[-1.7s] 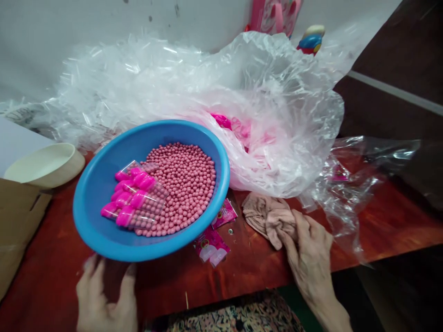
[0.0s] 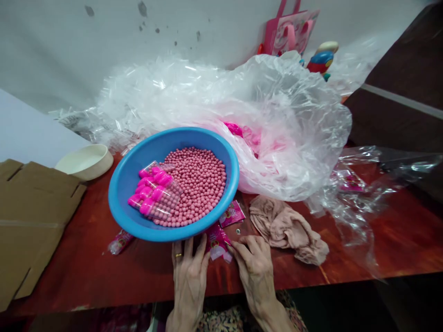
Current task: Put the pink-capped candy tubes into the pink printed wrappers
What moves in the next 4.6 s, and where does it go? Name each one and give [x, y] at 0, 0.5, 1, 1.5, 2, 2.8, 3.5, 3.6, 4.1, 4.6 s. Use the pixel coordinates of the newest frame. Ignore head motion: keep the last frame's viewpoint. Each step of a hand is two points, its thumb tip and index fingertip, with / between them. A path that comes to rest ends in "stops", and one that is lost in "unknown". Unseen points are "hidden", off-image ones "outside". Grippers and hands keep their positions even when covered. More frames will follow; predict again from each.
pink printed wrapper: [223, 243] [224, 243] [229, 244] [215, 233] [223, 248] [221, 239] [228, 225] stops
pink printed wrapper: [213, 246] [213, 246] [213, 246] [213, 246] [213, 246] [213, 246] [213, 246] [213, 246] [226, 257] [237, 235]
left hand: [201, 250]/[206, 234] [199, 251]/[205, 241] [208, 250]/[208, 241] [217, 234]/[221, 253] [219, 239]/[227, 254] [218, 234]/[223, 243] [196, 246]/[201, 247] [193, 247]/[196, 250] [213, 250]/[209, 241] [232, 231]/[231, 236]
right hand: [235, 243]/[229, 244] [238, 242]/[235, 241] [239, 242]/[241, 237] [213, 248]/[216, 249] [233, 248]/[229, 264] [236, 236]/[241, 263] [242, 236]/[251, 262] [242, 236]/[251, 260] [252, 233]/[249, 235] [265, 229]/[255, 244]

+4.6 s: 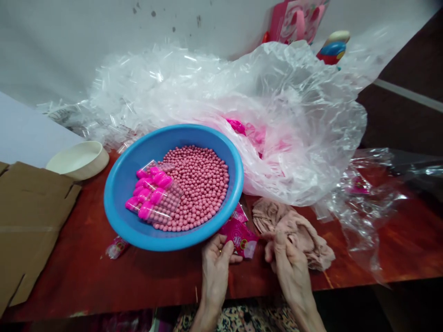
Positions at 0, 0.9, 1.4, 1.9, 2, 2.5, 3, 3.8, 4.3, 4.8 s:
pink printed wrapper: [239, 239] [234, 255] [263, 247] [260, 233] [263, 233] [283, 246] [271, 241] [253, 251] [249, 248] [258, 262]
left hand: [236, 237]/[234, 241] [226, 244]/[228, 266] [254, 241]/[257, 263] [254, 227]/[254, 231] [254, 230]/[255, 233] [261, 254]/[258, 246] [222, 255]/[228, 246] [258, 243]/[257, 261] [244, 239]/[247, 251] [256, 247]/[246, 247]
right hand: [269, 234]/[258, 248] [246, 258]/[237, 256] [289, 241]/[284, 253] [305, 240]/[297, 224] [298, 247]/[292, 229] [291, 244]/[289, 245] [282, 241]/[278, 241] [264, 254]/[262, 274] [252, 252]/[253, 254] [265, 257]/[264, 277]

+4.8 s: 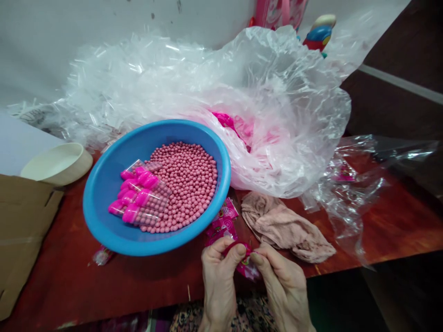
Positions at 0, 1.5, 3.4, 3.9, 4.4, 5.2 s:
pink printed wrapper: [244, 260] [236, 274] [186, 290] [115, 278] [96, 258] [113, 265]
pink-capped candy tube: hidden hidden hidden hidden [158, 187] [130, 242]
left hand: [244, 243]/[236, 244] [235, 265]/[239, 265] [178, 276]/[180, 269] [109, 274]/[113, 258] [99, 256]/[89, 249] [109, 262]/[98, 250]
right hand: [253, 252]/[253, 272] [246, 259]/[254, 287] unknown

